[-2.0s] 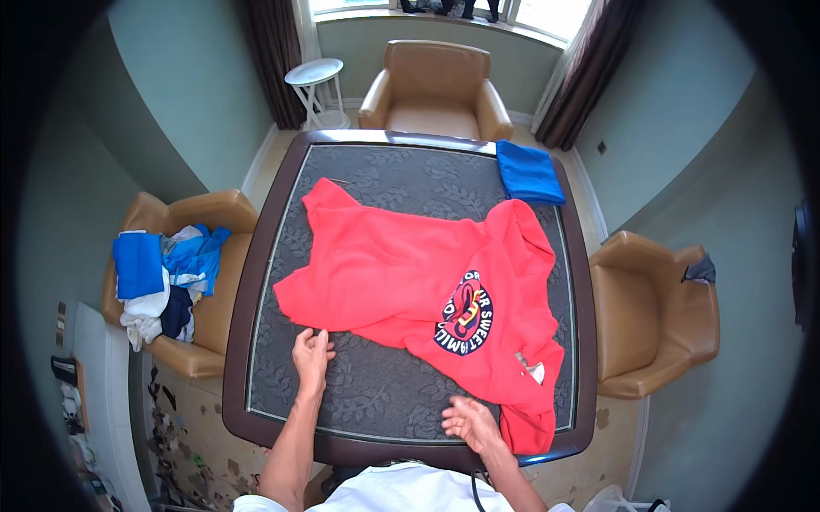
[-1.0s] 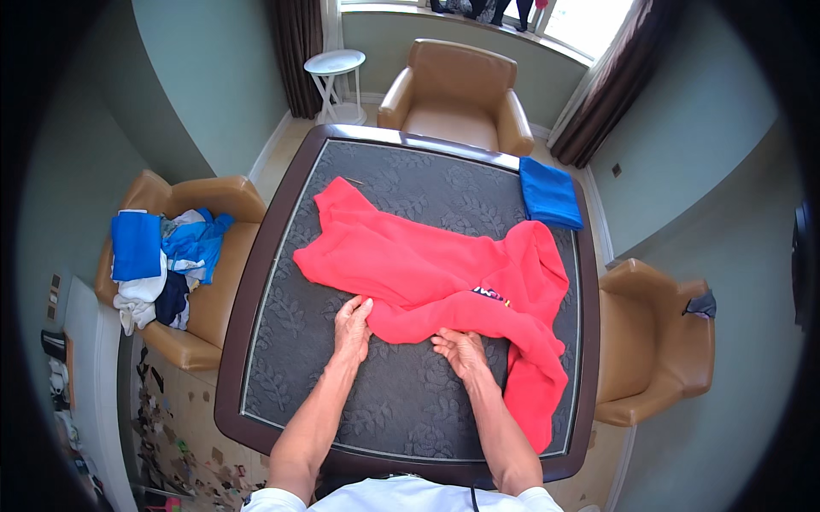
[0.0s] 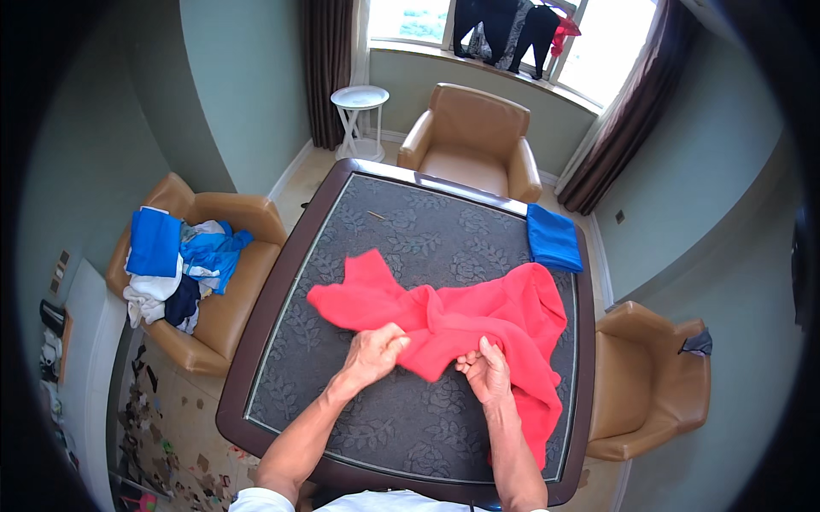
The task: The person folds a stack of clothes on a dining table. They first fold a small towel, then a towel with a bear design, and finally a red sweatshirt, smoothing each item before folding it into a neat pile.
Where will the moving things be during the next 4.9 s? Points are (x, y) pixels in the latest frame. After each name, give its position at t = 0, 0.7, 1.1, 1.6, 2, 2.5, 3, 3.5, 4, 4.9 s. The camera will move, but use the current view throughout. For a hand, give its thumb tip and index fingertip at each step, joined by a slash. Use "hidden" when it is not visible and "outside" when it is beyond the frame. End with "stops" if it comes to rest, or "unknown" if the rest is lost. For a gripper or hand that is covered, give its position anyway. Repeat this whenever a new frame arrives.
red hooded sweatshirt with monkey logo: (459, 323) (451, 341) (458, 339) (452, 337) (458, 347) (439, 344) (429, 344) (431, 341) (430, 366) (424, 372)
left hand: (404, 341)/(399, 341) (398, 388)/(380, 358) (370, 385)/(357, 363) (354, 365)/(356, 348) (336, 362)/(337, 346) (315, 296)/(326, 283) (322, 388)/(318, 378) (419, 439)/(415, 416) (424, 463)/(430, 456) (302, 396)/(294, 386)
right hand: (481, 340)/(473, 343) (431, 375)/(430, 358) (404, 406)/(415, 378) (435, 383)/(431, 369) (420, 426)/(418, 418) (455, 410)/(446, 373) (403, 445)/(402, 440) (507, 445)/(530, 432) (572, 449)/(575, 440) (402, 462)/(400, 450)

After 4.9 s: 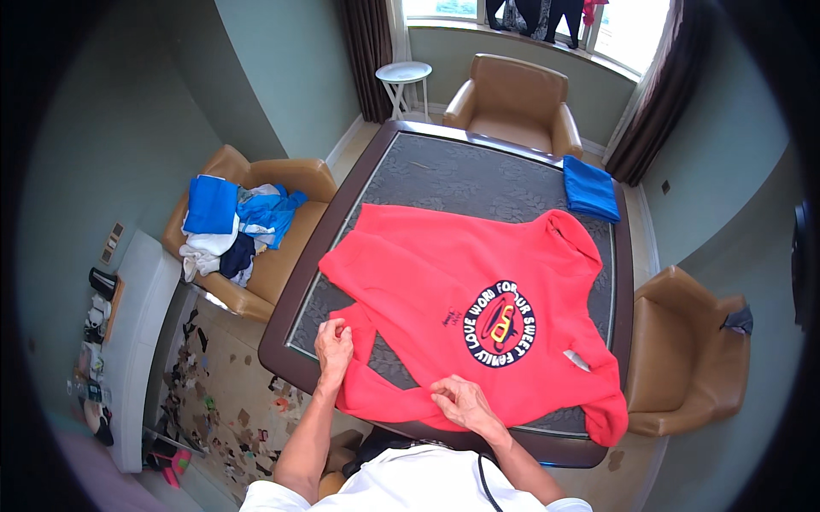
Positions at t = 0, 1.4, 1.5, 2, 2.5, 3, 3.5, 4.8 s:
left hand: (350, 330)/(343, 320) (318, 341)/(313, 339) (317, 337)/(312, 331) (376, 291)/(373, 282) (389, 239)/(387, 216) (386, 209)/(384, 206) (395, 226)/(388, 204) (342, 397)/(346, 392)
right hand: (437, 396)/(437, 384) (435, 420)/(437, 411) (430, 418)/(434, 409) (462, 309)/(466, 308) (491, 246)/(499, 233) (501, 226)/(504, 229) (502, 238)/(513, 227) (382, 439)/(388, 432)

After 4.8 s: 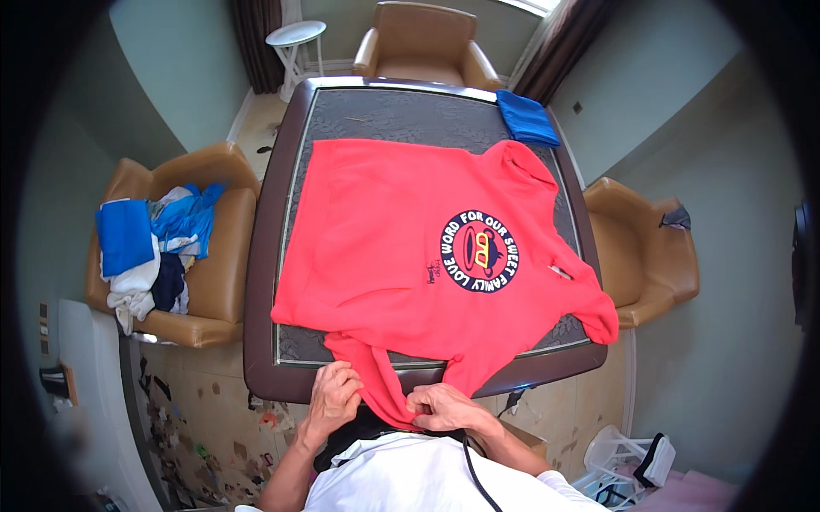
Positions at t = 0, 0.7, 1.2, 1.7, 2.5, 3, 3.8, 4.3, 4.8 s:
left hand: (354, 394)/(357, 387) (361, 348)/(357, 333) (350, 361)/(353, 356) (350, 337)/(355, 326) (376, 358)/(386, 341) (373, 314)/(370, 311) (372, 297)/(354, 268) (347, 324)/(342, 305) (308, 285)/(309, 269)
right hand: (417, 418)/(420, 408) (450, 383)/(452, 375) (476, 378)/(482, 376) (508, 354)/(507, 359) (484, 334)/(479, 337) (471, 345)/(493, 317) (504, 303)/(512, 299) (505, 312)/(508, 306) (513, 293)/(519, 293)

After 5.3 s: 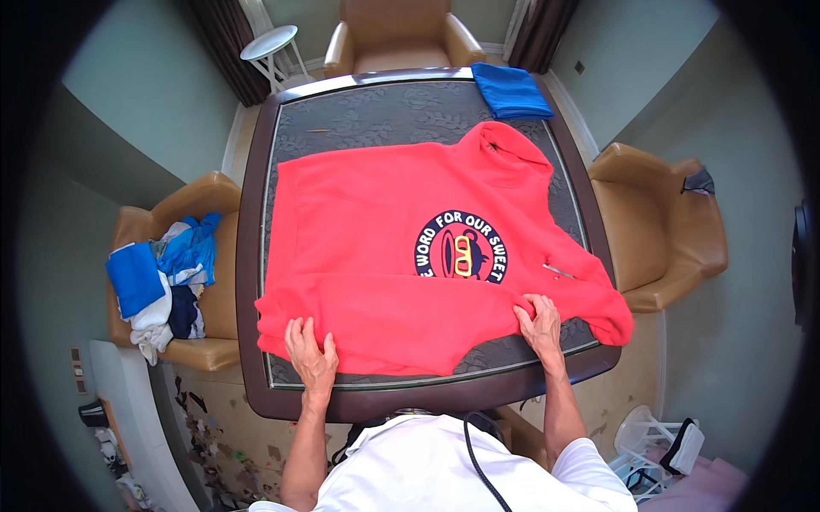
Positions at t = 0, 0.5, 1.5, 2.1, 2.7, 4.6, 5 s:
left hand: (326, 337)/(310, 319) (440, 374)/(440, 353) (369, 344)/(365, 339) (451, 373)/(454, 354) (465, 361)/(475, 351) (288, 323)/(277, 318) (285, 346)/(276, 339)
right hand: (519, 305)/(527, 297) (530, 288)/(530, 297) (555, 320)/(562, 313) (556, 322)/(560, 316) (568, 320)/(564, 317) (463, 361)/(454, 353) (472, 373)/(465, 362)

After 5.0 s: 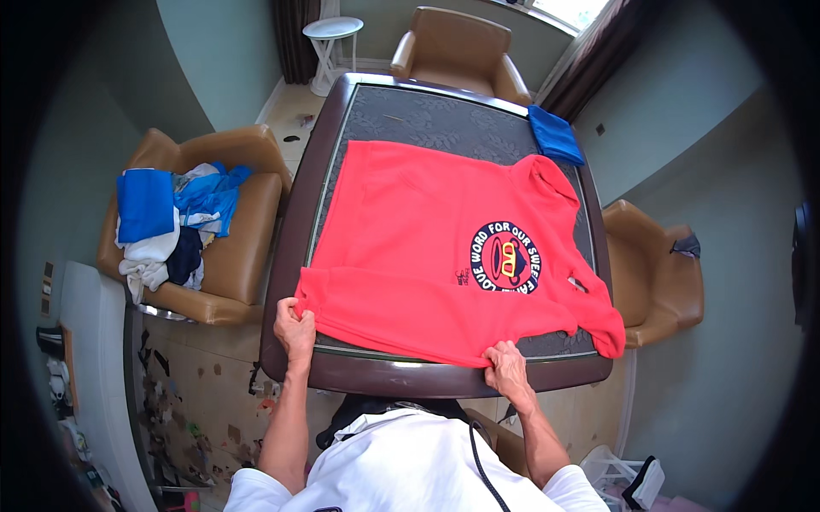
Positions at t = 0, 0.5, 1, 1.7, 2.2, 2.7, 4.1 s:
red hooded sweatshirt with monkey logo: (461, 252) (466, 253) (473, 253) (440, 259) (449, 254) (474, 259) (463, 258)
left hand: (305, 314)/(297, 304) (293, 317)/(286, 309) (437, 307)/(430, 286) (449, 332)/(439, 316) (442, 337)/(437, 327) (454, 300)/(447, 291) (454, 307)/(455, 308)
right hand: (491, 366)/(487, 355) (473, 375)/(483, 357) (498, 331)/(502, 323) (560, 214)/(563, 213) (574, 171)/(576, 172) (529, 305)/(531, 295) (485, 289)/(487, 280)

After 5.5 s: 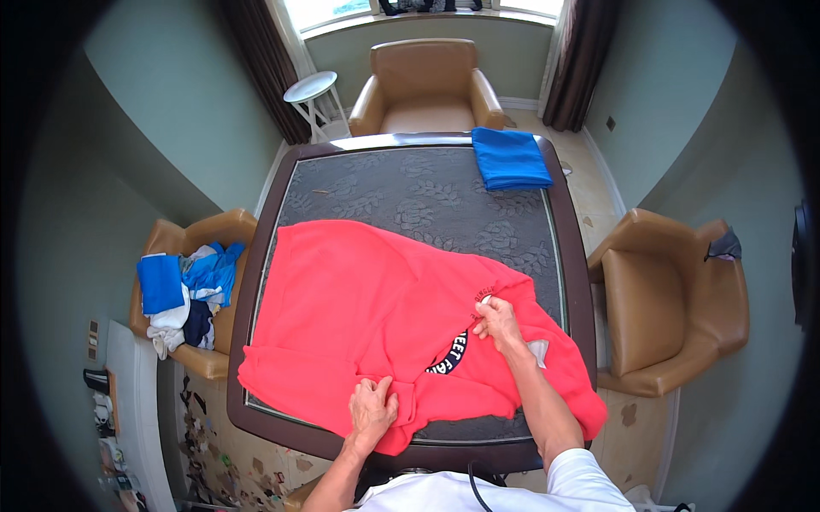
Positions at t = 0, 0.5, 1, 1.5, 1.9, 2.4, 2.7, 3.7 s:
red hooded sweatshirt with monkey logo: (404, 333) (400, 333) (395, 333) (379, 330) (382, 321) (382, 326) stops
left hand: (393, 398)/(387, 382) (371, 400)/(365, 402) (306, 397)/(300, 385) (292, 367)/(286, 355) (290, 260)/(285, 251) (294, 256)/(288, 251) (290, 253)/(286, 248) (343, 263)/(333, 242)
right hand: (478, 301)/(476, 308) (452, 292)/(460, 286) (434, 281)/(419, 266) (447, 253)/(444, 245) (463, 223)/(465, 223) (456, 231)/(461, 231) (462, 227)/(466, 222) (445, 265)/(444, 240)

